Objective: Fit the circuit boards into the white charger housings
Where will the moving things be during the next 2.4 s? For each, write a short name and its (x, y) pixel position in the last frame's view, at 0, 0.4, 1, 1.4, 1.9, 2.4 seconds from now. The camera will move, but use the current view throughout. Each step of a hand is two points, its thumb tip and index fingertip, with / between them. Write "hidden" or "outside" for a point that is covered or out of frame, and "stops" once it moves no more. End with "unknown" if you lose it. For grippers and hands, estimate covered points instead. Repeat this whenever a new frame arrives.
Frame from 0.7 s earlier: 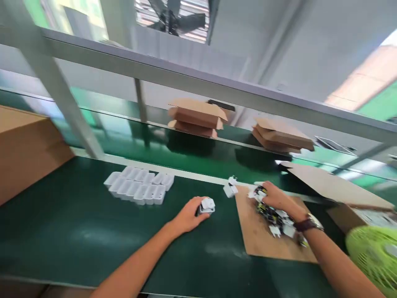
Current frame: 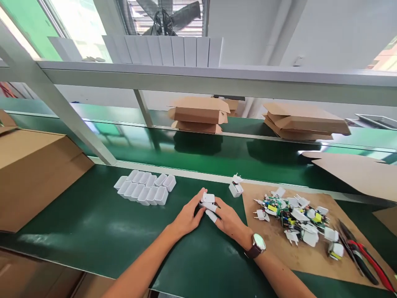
left hand: (203, 207)/(204, 189) (205, 211)/(202, 189) (200, 203)/(199, 189) (198, 199)/(199, 191) (207, 211)/(199, 188) (210, 214)/(203, 192)
right hand: (211, 212)/(201, 203) (214, 211)/(204, 204) (212, 213)/(206, 207) (213, 212)/(207, 205) (212, 207)/(206, 202) (213, 201)/(204, 204)

